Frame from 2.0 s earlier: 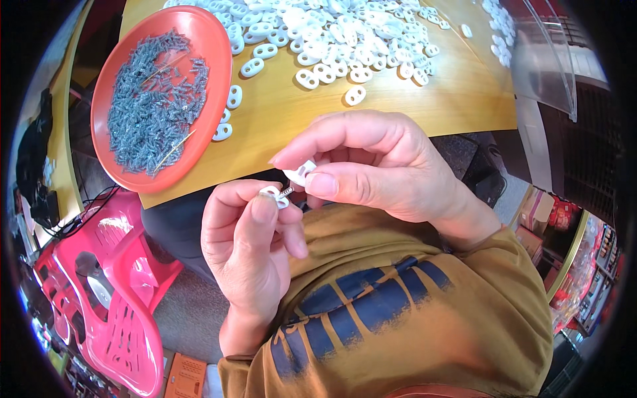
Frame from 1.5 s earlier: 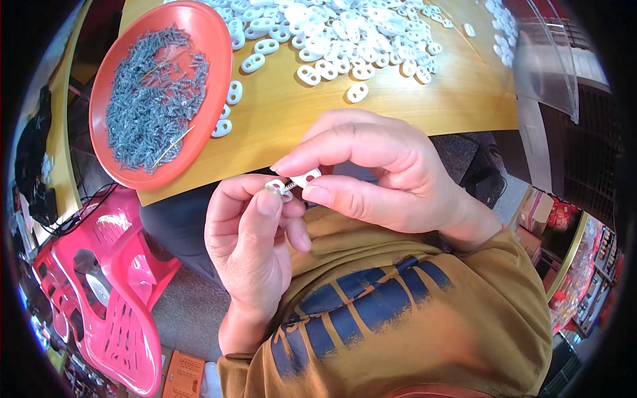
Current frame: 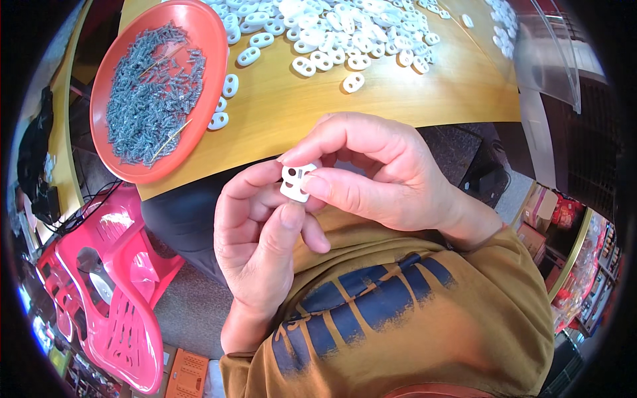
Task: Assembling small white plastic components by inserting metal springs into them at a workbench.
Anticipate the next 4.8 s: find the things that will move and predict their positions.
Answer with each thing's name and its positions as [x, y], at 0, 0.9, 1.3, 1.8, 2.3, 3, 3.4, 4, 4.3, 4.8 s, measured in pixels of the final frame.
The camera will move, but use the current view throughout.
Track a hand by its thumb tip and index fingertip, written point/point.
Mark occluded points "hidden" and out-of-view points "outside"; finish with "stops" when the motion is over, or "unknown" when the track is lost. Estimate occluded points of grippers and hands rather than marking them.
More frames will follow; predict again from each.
white plastic cord-lock plunger: [294, 191] [299, 203] [297, 201] [300, 204] [306, 210] [303, 204] [301, 206] [301, 203] [309, 196] hidden
white oval two-hole shell: [299, 173] [301, 186] [302, 185] [304, 188] [307, 198] [303, 191] [304, 195] [302, 194] [311, 188] hidden
left hand: [289, 208]/[272, 164] [297, 216]/[281, 168] [294, 216]/[281, 166] [293, 218]/[279, 168] [297, 227]/[280, 187] [294, 221]/[275, 186] [297, 228]/[276, 190] [295, 223]/[272, 188] [298, 211]/[276, 173] [309, 200]/[304, 177]
right hand: [317, 184]/[297, 177] [322, 201]/[292, 179] [319, 211]/[291, 178] [322, 214]/[293, 181] [322, 225]/[297, 194] [313, 225]/[287, 183] [317, 222]/[291, 188] [314, 217]/[289, 185] [317, 215]/[296, 177] unknown

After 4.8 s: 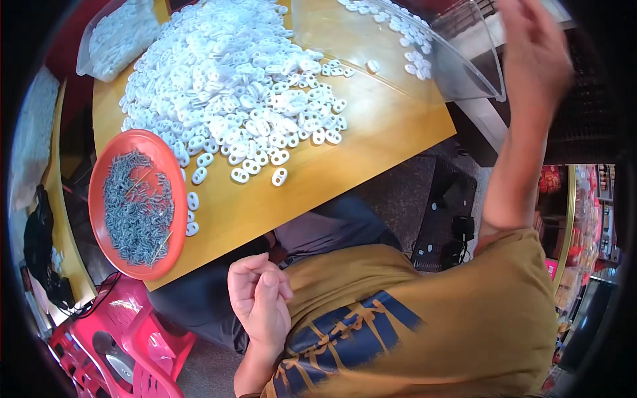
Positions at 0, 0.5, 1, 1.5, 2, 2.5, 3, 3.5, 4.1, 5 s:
white oval two-hole shell: [333, 136] [333, 136] [331, 136] [324, 159] [315, 178] [276, 235] [277, 222] [325, 149] [316, 153] [311, 156]
left hand: [269, 274]/[262, 258] [269, 257]/[261, 245] [278, 213]/[274, 181] [271, 215]/[270, 188] [276, 224]/[271, 197] [280, 249]/[269, 236] [269, 240]/[262, 233] [245, 150]/[231, 120] [231, 139]/[230, 120] [239, 129]/[240, 118]
right hand: outside [343, 142]/[342, 134] [339, 153]/[338, 138] [331, 167]/[328, 154] [322, 183]/[314, 157] [290, 239]/[272, 213] [288, 225]/[279, 214] [333, 156]/[335, 144] [327, 160]/[329, 148] [326, 166]/[325, 150]

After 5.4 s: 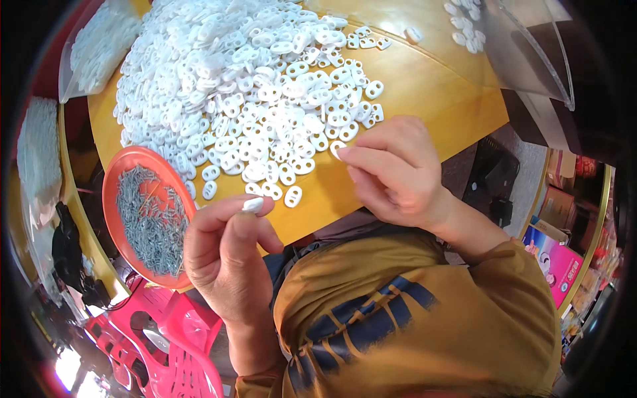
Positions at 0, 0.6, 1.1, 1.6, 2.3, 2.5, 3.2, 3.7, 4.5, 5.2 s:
white plastic cord-lock plunger: [253, 205] [280, 260] [284, 288] [300, 285] [294, 278] [294, 277] [286, 273] [284, 270] [283, 267] [280, 266]
left hand: [237, 215]/[243, 205] [273, 265]/[277, 256] [274, 289]/[275, 277] [293, 287]/[300, 275] [288, 279]/[292, 269] [287, 279]/[292, 269] [280, 275]/[285, 265] [278, 272]/[283, 261] [277, 269]/[282, 258] [274, 268]/[278, 257]
right hand: [361, 165]/[348, 154] [295, 262]/[279, 263] [262, 264]/[238, 273] [208, 226]/[201, 219] [201, 225]/[199, 217] [198, 218]/[194, 213] [182, 223]/[182, 217] [183, 215]/[182, 212] [186, 203]/[186, 197] [184, 205]/[187, 202]

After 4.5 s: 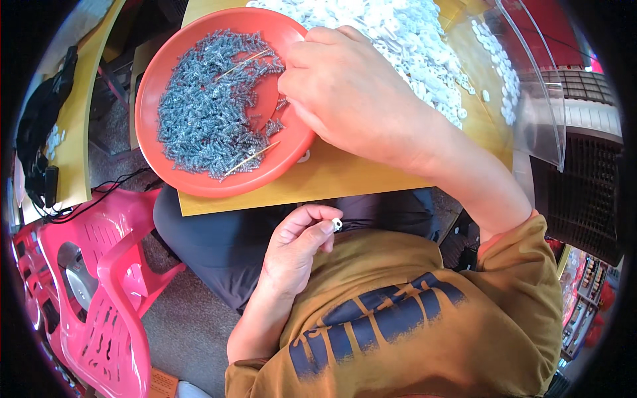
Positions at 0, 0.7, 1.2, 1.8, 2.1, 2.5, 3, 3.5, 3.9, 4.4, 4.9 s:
white plastic cord-lock plunger: [336, 224] [332, 223] [332, 222] [328, 222] [327, 220] [325, 221] [321, 225] [300, 239] [330, 264] [350, 298] [367, 326]
small metal spring: hidden hidden hidden hidden hidden hidden hidden [331, 228] [357, 264] [374, 303] [386, 333]
left hand: [329, 224]/[337, 215] [324, 223]/[332, 213] [324, 223]/[332, 211] [320, 222]/[329, 211] [318, 221]/[327, 210] [316, 221]/[325, 212] [313, 226]/[322, 214] [288, 240]/[291, 224] [330, 263]/[329, 254] [360, 315]/[366, 325] [368, 336]/[372, 337]
right hand: [301, 100]/[305, 94] [291, 101]/[301, 100] [295, 84]/[292, 78] [294, 78]/[295, 77] [279, 80]/[276, 81] [275, 83]/[276, 83] [271, 89]/[279, 86] [339, 210]/[328, 187] [370, 252]/[359, 238] [384, 326]/[382, 318] [408, 352]/[399, 348]

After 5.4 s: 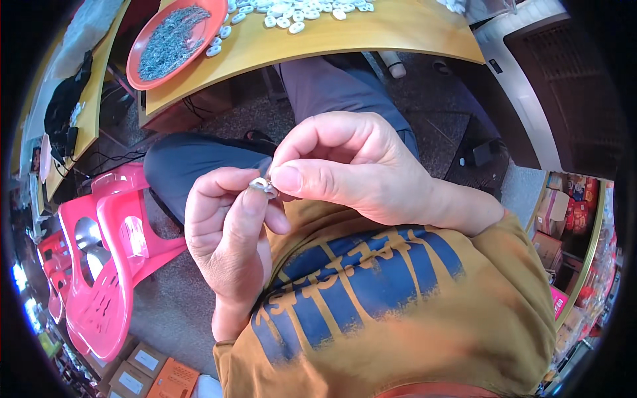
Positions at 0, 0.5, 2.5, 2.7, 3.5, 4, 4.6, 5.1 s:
white oval two-hole shell: [297, 27] [297, 27] [297, 27] [293, 30] [300, 76] [287, 155] [286, 159] [284, 160]
white plastic cord-lock plunger: [263, 186] [264, 186] [257, 158] [258, 158] [252, 172] [266, 179] [272, 176] [278, 173]
small metal spring: [270, 184] [270, 184] [262, 151] [264, 152] [260, 164] [274, 171] [277, 169] hidden
left hand: [249, 195]/[248, 171] [250, 191]/[248, 173] [245, 158]/[247, 151] [247, 158]/[246, 150] [238, 169]/[237, 157] [249, 180]/[247, 163] [252, 179]/[251, 163] [259, 178]/[255, 163]
right hand: [290, 177]/[279, 181] [288, 175]/[274, 179] [310, 27]/[304, 14] [299, 31]/[296, 24] [314, 66]/[291, 64] [313, 141]/[272, 138] [309, 167]/[281, 146] [305, 166]/[281, 148]

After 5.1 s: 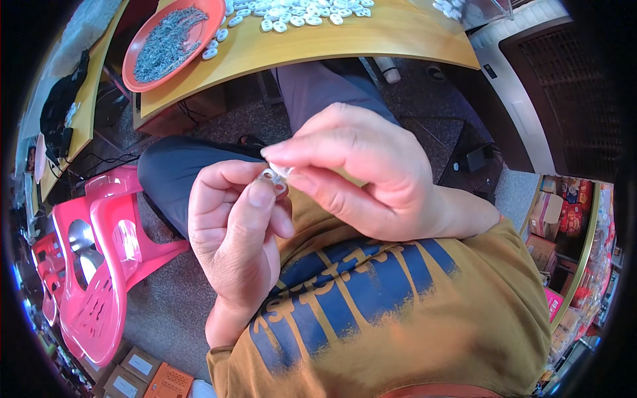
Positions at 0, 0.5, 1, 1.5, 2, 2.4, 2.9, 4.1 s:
white oval two-hole shell: [281, 168] [284, 169] [287, 177] [288, 188] [291, 191] [296, 197] [286, 186] hidden
white plastic cord-lock plunger: [274, 181] [278, 185] [281, 192] [287, 204] [290, 204] [293, 209] hidden hidden
left hand: [254, 186]/[250, 170] [262, 193]/[260, 166] [262, 192]/[246, 154] [274, 219]/[259, 171] [279, 222]/[263, 180] [288, 229]/[267, 189] [287, 202]/[269, 174] [282, 85]/[285, 74]
right hand: [302, 174]/[278, 156] [309, 177]/[279, 157] [302, 211]/[270, 165] [308, 221]/[271, 178] [310, 216]/[268, 180] [313, 219]/[273, 187] [307, 189]/[278, 174] outside

